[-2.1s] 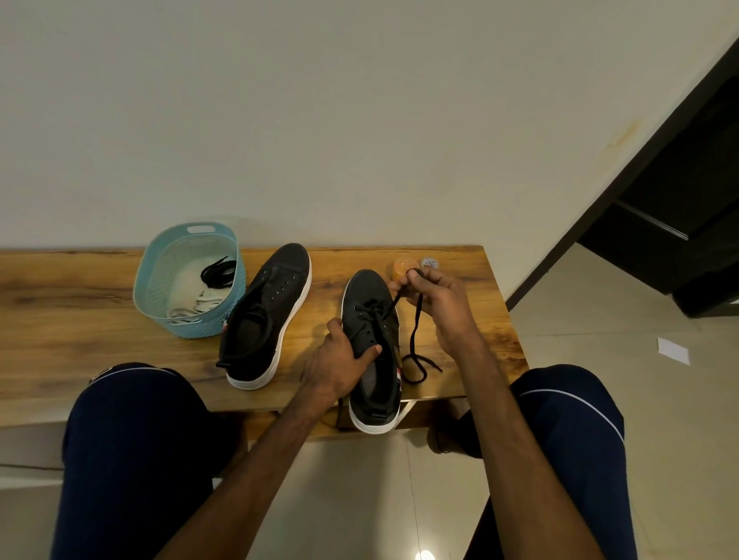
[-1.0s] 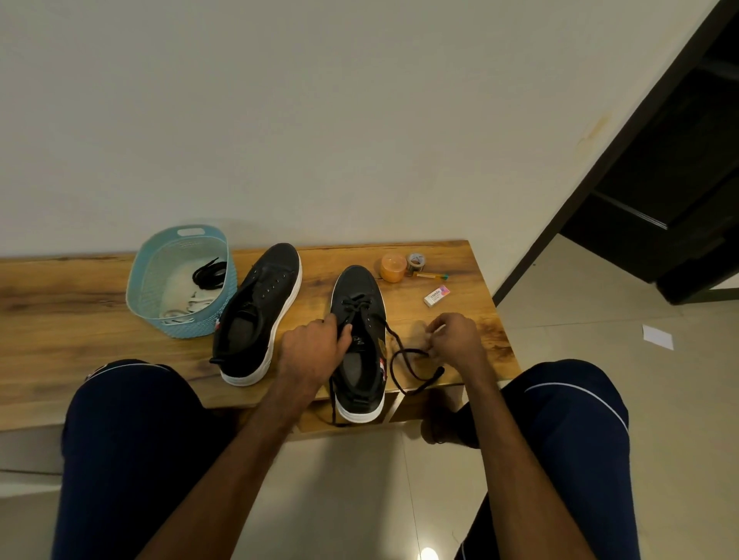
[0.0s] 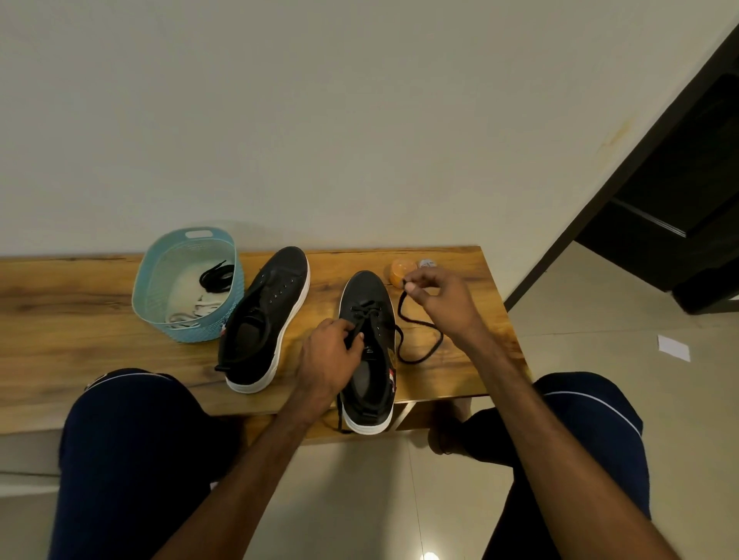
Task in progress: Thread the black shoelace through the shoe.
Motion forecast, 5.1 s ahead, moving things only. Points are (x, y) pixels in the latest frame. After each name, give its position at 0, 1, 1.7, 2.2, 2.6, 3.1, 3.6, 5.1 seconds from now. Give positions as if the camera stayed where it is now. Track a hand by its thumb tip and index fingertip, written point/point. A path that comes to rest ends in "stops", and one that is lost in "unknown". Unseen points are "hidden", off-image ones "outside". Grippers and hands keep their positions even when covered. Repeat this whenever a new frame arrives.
black shoelace: (410, 323) (363, 327) (353, 325) (358, 330) (341, 333) (337, 300) (337, 345) (319, 306)
left hand: (360, 331)/(354, 325) (346, 329)/(356, 328) (335, 314)/(340, 312) (350, 332)/(347, 334) (324, 277)/(330, 288) (303, 268)/(318, 276) (344, 339)/(325, 349) (292, 254)/(301, 236)
right hand: (409, 284)/(403, 280) (362, 329)/(357, 315) (351, 333)/(358, 319) (358, 341)/(392, 304) (360, 343)/(398, 304) (359, 343)/(397, 303) (358, 344)/(396, 304) (325, 312)/(318, 311)

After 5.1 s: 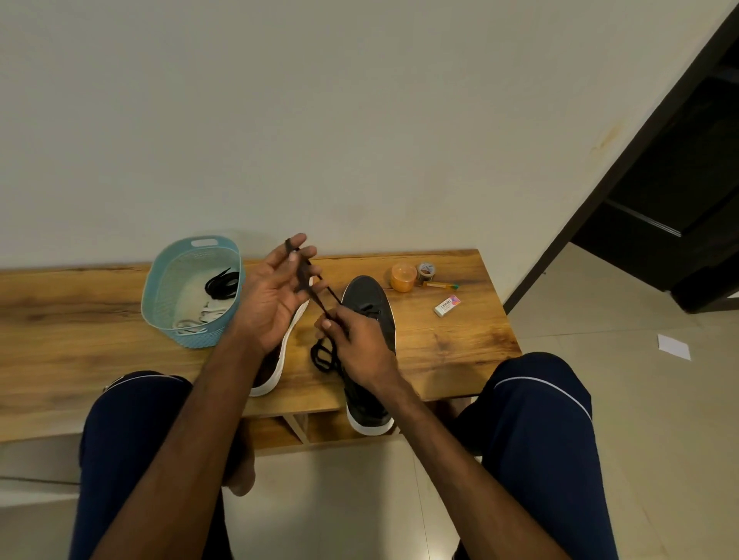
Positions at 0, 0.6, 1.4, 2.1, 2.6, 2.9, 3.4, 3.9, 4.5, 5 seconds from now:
black shoelace: (322, 309) (322, 311) (341, 332) (370, 324) (376, 329) (378, 330) (377, 331) (370, 327) (396, 332) (412, 300)
left hand: (296, 259)/(304, 242) (270, 312)/(264, 303) (343, 303)/(354, 308) (364, 321)/(364, 319) (375, 327)/(371, 329) (378, 330)/(375, 327) (380, 331)/(376, 328) (374, 340)/(367, 325) (375, 353)/(325, 319) (374, 352)/(324, 320)
right hand: (328, 315)/(321, 314) (373, 283)/(360, 271) (379, 297)/(372, 291) (376, 346)/(377, 336) (395, 345)/(381, 334) (394, 347)/(379, 335) (389, 338)/(379, 333) (382, 330)/(377, 330) (412, 294)/(406, 296) (455, 258)/(445, 272)

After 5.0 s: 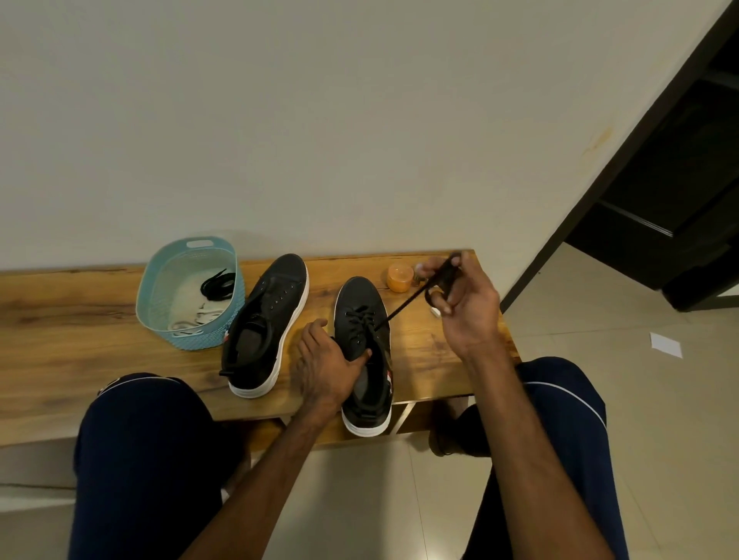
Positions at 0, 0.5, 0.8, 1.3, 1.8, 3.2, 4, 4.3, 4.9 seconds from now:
black shoelace: (410, 300) (386, 329) (402, 328) (408, 338) (352, 331) (332, 346) (326, 355) (336, 346) (325, 333)
left hand: (371, 352)/(321, 320) (370, 353)/(319, 323) (369, 352)/(325, 321) (355, 336)/(349, 332) (340, 335)/(346, 336) (328, 301)/(337, 313) (327, 367)/(314, 391) (334, 347)/(325, 345) (318, 286)/(333, 303)
right hand: (452, 258)/(442, 271) (388, 321)/(383, 322) (408, 316)/(404, 318) (426, 297)/(427, 293) (357, 337)/(358, 334) (355, 351)/(383, 310) (357, 351)/(384, 312) (357, 350)/(384, 312) (348, 340)/(369, 296)

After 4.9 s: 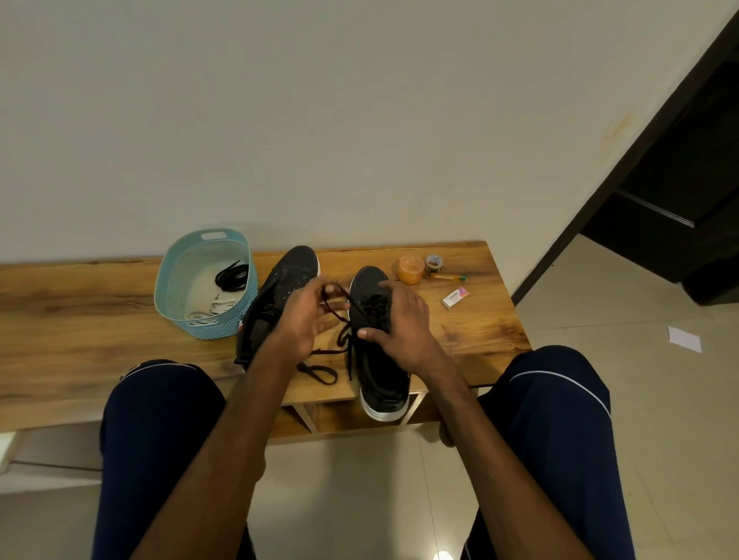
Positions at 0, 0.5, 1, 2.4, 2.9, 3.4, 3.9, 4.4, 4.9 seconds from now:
black shoelace: (337, 323) (322, 317) (332, 308) (373, 315) (381, 322) (386, 322) (388, 322) (417, 305) (392, 325)
left hand: (330, 277)/(345, 294) (315, 267)/(333, 261) (277, 288)/(291, 285) (366, 310)/(368, 308) (382, 322)/(377, 322) (387, 321)/(381, 317) (390, 326)/(386, 321) (387, 340)/(344, 308) (385, 340)/(336, 317)
right hand: (360, 330)/(380, 287) (328, 320)/(335, 290) (383, 291)/(374, 294) (382, 323)/(390, 315) (400, 327)/(395, 324) (399, 328)/(392, 326) (397, 322)/(389, 328) (469, 255)/(461, 253) (399, 319)/(396, 321)

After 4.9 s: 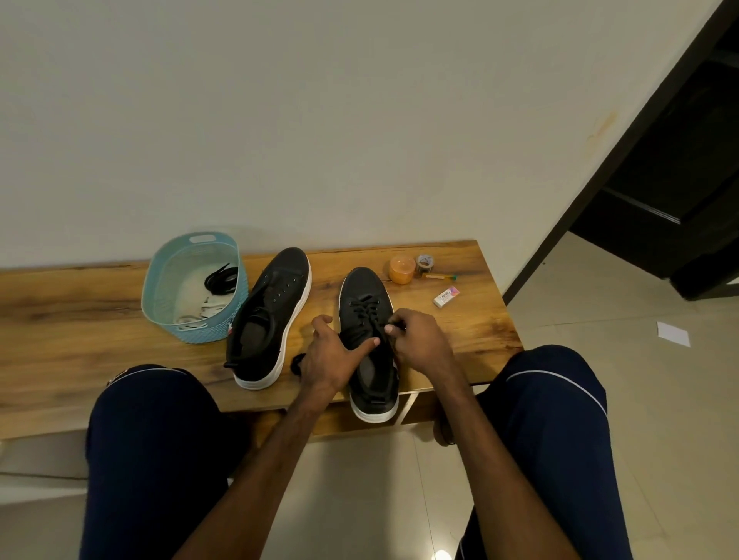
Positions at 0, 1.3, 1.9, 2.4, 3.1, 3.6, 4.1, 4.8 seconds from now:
black shoelace: (382, 326) (401, 329) (403, 354) (394, 252) (375, 224) (383, 248) (382, 263) (385, 281)
left hand: (376, 340)/(327, 318) (341, 311)/(339, 342) (322, 229)/(344, 221) (333, 39)/outside outside (384, 21)/(351, 0) (384, 109)/(348, 103) (353, 137)/(333, 126)
right hand: (390, 319)/(387, 321) (441, 321)/(435, 305) (459, 239)/(444, 243) outside outside outside/(374, 25) (397, 43)/(395, 60) (380, 142)/(373, 137)

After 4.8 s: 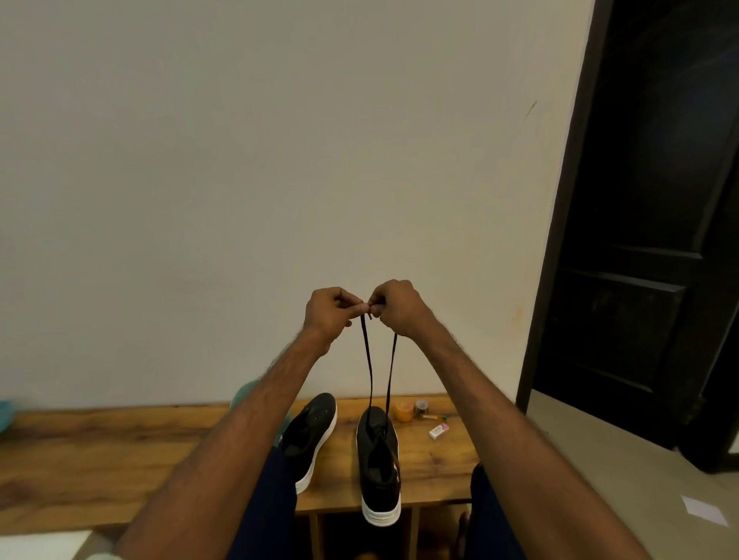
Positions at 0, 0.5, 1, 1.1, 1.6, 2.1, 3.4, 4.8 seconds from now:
black shoelace: (378, 364) (377, 358) (374, 351) (368, 341) (386, 414) (388, 468) (378, 443) (377, 410)
left hand: (365, 309)/(359, 306) (361, 300)/(356, 296) (333, 306)/(329, 300) (321, 313)/(317, 307) (340, 396)/(338, 397) (369, 478)/(359, 478) (365, 447)/(358, 446) (369, 402)/(372, 393)
right hand: (375, 312)/(373, 311) (373, 298)/(368, 303) (398, 300)/(387, 302) (412, 304)/(401, 305) (439, 364)/(429, 363) (395, 462)/(407, 462) (395, 441)/(397, 436) (386, 408)/(380, 399)

